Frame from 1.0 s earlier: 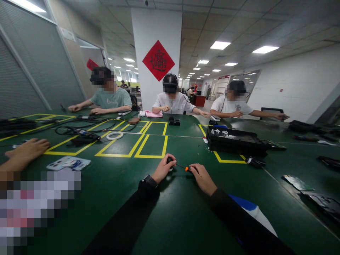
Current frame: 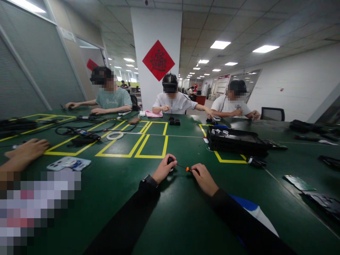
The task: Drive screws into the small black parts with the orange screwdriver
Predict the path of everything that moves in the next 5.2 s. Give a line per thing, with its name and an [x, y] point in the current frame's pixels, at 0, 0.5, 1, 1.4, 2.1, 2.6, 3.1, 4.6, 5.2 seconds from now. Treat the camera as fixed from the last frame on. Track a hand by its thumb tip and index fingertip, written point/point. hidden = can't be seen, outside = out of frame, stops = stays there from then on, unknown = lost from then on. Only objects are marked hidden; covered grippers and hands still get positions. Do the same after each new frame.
right hand: [194, 171]/[191, 170] [193, 172]/[191, 171] [192, 173]/[192, 170] [195, 166]/[193, 170] [196, 164]/[195, 166] [193, 169]/[189, 167] [191, 172]/[187, 170] [191, 175]/[188, 174] [191, 175]/[189, 173]

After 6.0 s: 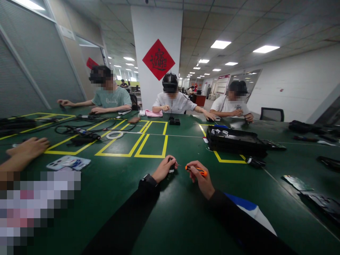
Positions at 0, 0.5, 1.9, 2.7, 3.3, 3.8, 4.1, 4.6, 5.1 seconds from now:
orange and black screwdriver: [193, 169] [195, 170] [196, 169] [199, 169] [190, 170] [189, 174] stops
small black part with white label: [172, 166] [172, 167] [171, 168] [171, 167] [173, 161] [173, 163] [181, 164] [195, 163] [192, 166]
left hand: [175, 159]/[176, 161] [173, 157]/[176, 162] [174, 160]/[176, 161] [173, 164]/[175, 162] [175, 163]/[177, 163] [178, 162]/[180, 163] [177, 158]/[181, 158] [194, 189]/[187, 179] [185, 178]/[181, 177]
right hand: [192, 168]/[189, 168] [193, 168]/[191, 168] [197, 166]/[195, 168] [202, 165]/[200, 168] [191, 173]/[187, 171] [189, 178]/[186, 171] [186, 175]/[187, 164] [196, 168]/[197, 159] [194, 169]/[196, 165]

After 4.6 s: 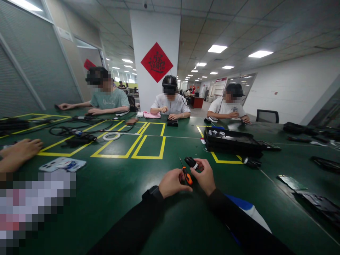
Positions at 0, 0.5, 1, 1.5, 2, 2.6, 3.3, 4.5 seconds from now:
orange and black screwdriver: [187, 176] [187, 176] [187, 176] [181, 178] [177, 180] [175, 181] stops
small black part with white label: [192, 164] [189, 167] [238, 167] [248, 167] [246, 168] [251, 164] hidden hidden
left hand: [191, 189]/[184, 180] [183, 178]/[178, 178] [181, 171]/[178, 173] [177, 165]/[176, 168] [177, 165]/[176, 168] [173, 160]/[172, 159] [177, 162]/[175, 157] [181, 167]/[179, 160]
right hand: [193, 168]/[194, 160] [192, 170]/[193, 165] [239, 171]/[240, 164] [248, 169]/[252, 165] [247, 168]/[244, 163] [247, 162]/[251, 158] [179, 165]/[179, 166] [255, 169]/[255, 167]

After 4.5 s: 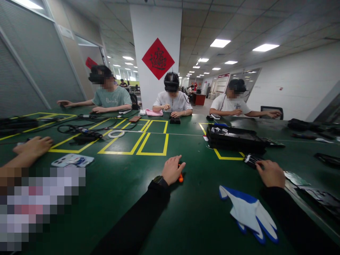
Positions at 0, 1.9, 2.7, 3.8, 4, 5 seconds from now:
orange and black screwdriver: [181, 176] [181, 176] [181, 176] [181, 176] [181, 176] [191, 178]
bunch of small black parts: [253, 161] [252, 160] hidden [144, 150] [150, 151] [150, 151]

